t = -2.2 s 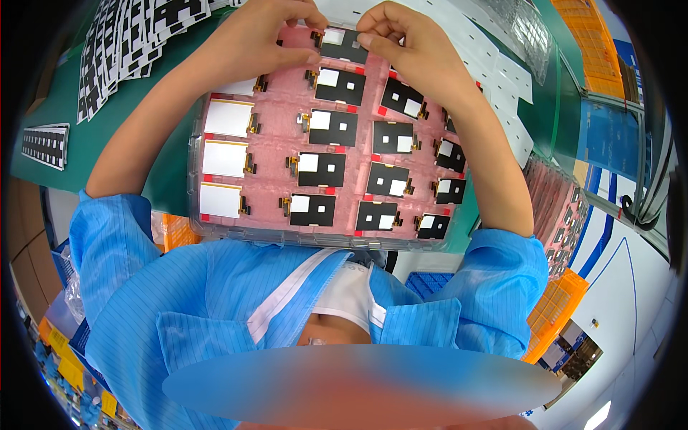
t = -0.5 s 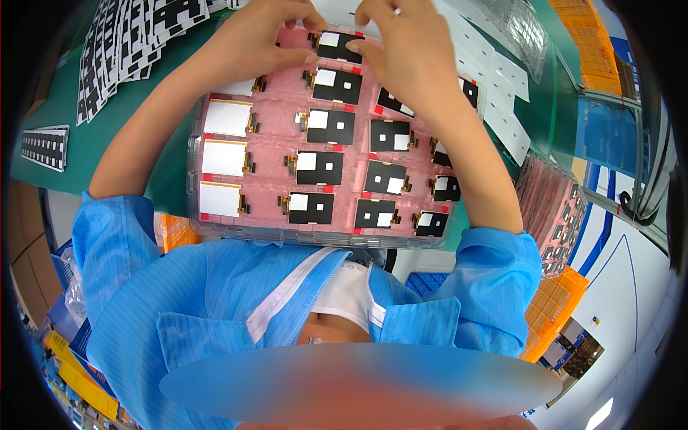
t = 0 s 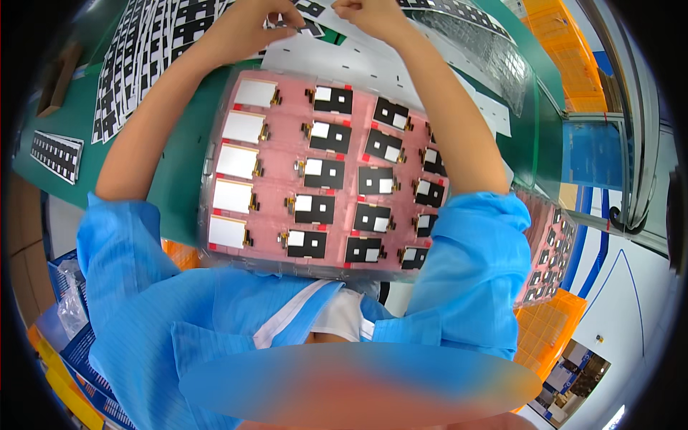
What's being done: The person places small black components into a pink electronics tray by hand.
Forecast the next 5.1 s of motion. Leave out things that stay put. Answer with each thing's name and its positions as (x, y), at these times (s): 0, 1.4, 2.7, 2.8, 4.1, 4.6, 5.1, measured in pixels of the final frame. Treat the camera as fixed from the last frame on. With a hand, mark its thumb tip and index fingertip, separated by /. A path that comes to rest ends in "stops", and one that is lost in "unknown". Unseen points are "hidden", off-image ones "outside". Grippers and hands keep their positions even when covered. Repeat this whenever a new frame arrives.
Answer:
black die-cut adhesive film: hidden (362, 41) (443, 103) (457, 121) (319, 267) (226, 237) (235, 225)
left hand: (284, 39)/(290, 25) (339, 11)/(333, 12) (348, 41)/(344, 24) (337, 36)/(329, 21) (218, 218)/(215, 188) (228, 233)/(222, 196) (234, 234)/(225, 194)
right hand: (331, 10)/(333, 10) (359, 41)/(366, 33) (449, 106)/(453, 87) (458, 119)/(461, 96) (399, 244)/(415, 229) (250, 213)/(244, 196) (247, 203)/(255, 201)

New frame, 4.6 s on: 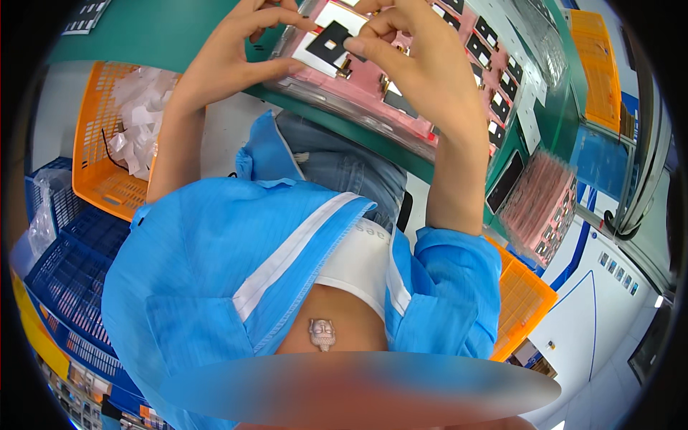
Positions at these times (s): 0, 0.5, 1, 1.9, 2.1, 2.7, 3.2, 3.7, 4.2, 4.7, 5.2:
black die-cut adhesive film: (332, 44) (325, 52) (321, 54) (318, 52) stops
left hand: (293, 73)/(305, 30) (300, 75)/(310, 29) (298, 75)/(309, 29) (300, 73)/(305, 31) (301, 74)/(307, 31) (301, 75)/(307, 32) outside outside outside outside outside
right hand: (356, 42)/(361, 21) (339, 42)/(346, 45) (333, 43)/(335, 41) (333, 42)/(338, 40) (331, 41)/(338, 38) (329, 44)/(337, 33) outside outside outside outside outside

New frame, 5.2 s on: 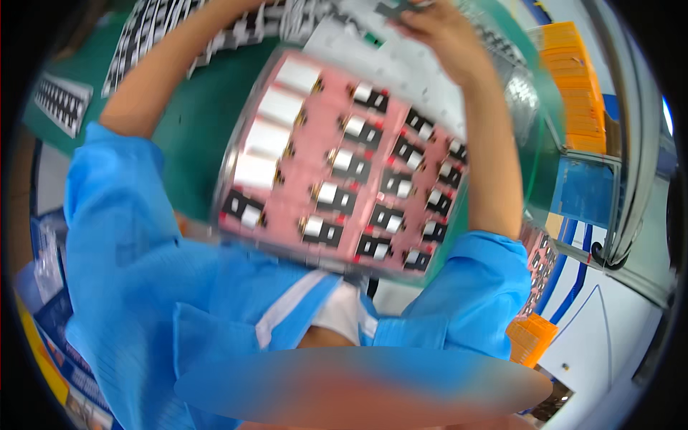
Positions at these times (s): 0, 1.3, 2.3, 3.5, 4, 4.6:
black die-cut adhesive film: (396, 10) (265, 161) (262, 165) (252, 168) (250, 170) (259, 165)
left hand: outside (233, 176)/(244, 143) (231, 178)/(243, 146) (227, 177)/(240, 147) (227, 176)/(241, 146) (232, 179)/(241, 147)
right hand: (405, 12)/(404, 3) (272, 153)/(271, 147) (263, 153)/(271, 150) (260, 157)/(265, 147) (260, 157)/(261, 148) (261, 150)/(270, 149)

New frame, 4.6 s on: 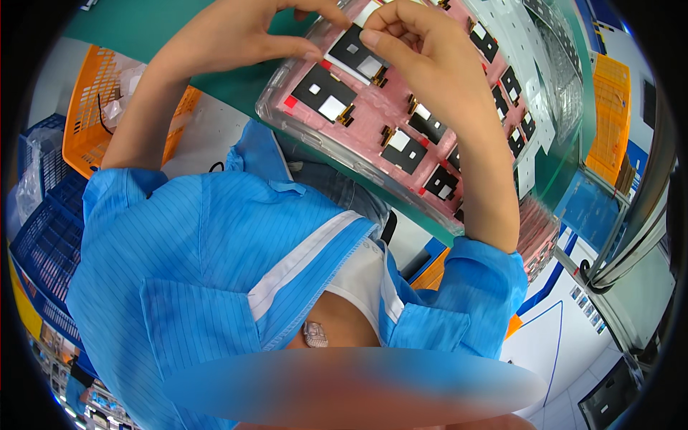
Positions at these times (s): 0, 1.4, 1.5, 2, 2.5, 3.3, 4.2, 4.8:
black die-cut adhesive film: hidden hidden hidden hidden hidden hidden outside (462, 54)
left hand: (311, 58)/(340, 25) (308, 58)/(337, 25) (307, 57)/(337, 24) (328, 60)/(347, 28) outside outside outside (350, 18)/outside
right hand: (363, 38)/(371, 42) (355, 43)/(362, 40) (354, 42)/(362, 37) (361, 42)/(374, 30) outside outside outside (469, 69)/outside

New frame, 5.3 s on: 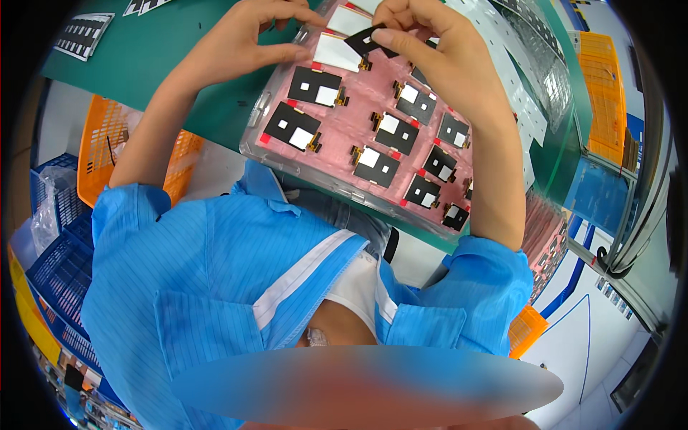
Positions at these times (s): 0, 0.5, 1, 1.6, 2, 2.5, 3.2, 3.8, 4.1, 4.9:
black die-cut adhesive film: (369, 41) (356, 35) (344, 53) (344, 54) (343, 55) (342, 55) (334, 52) (344, 53) stops
left hand: (303, 59)/(320, 29) (305, 61)/(323, 30) (310, 67)/(325, 30) (310, 67)/(324, 30) (312, 67)/(324, 31) (311, 67)/(323, 31) (317, 70)/(331, 33) (314, 64)/(326, 32) outside outside
right hand: (375, 44)/(374, 31) (366, 25)/(352, 10) (346, 42)/(345, 42) (345, 44)/(346, 45) (342, 45)/(341, 46) (343, 45)/(344, 45) (345, 35)/(351, 27) (365, 32)/(363, 28) outside outside

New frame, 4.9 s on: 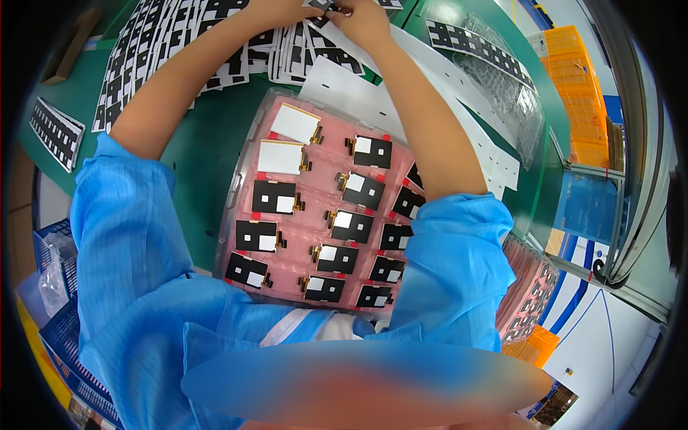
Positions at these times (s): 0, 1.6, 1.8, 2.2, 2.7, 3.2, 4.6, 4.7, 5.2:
black die-cut adhesive film: (326, 9) (381, 58) (345, 112) (341, 142) (331, 129) (299, 155) (296, 146) stops
left hand: (313, 14)/outside (288, 6)/outside (228, 157)/(229, 139) (258, 156)/(271, 126) (265, 155)/(274, 126) (267, 166)/(276, 125) (267, 169)/(271, 129) stops
right hand: (330, 14)/(336, 15) (383, 56)/(385, 44) (355, 118)/(350, 99) (346, 146)/(339, 116) (335, 137)/(320, 123) (302, 138)/(298, 134) (291, 136)/(288, 132) stops

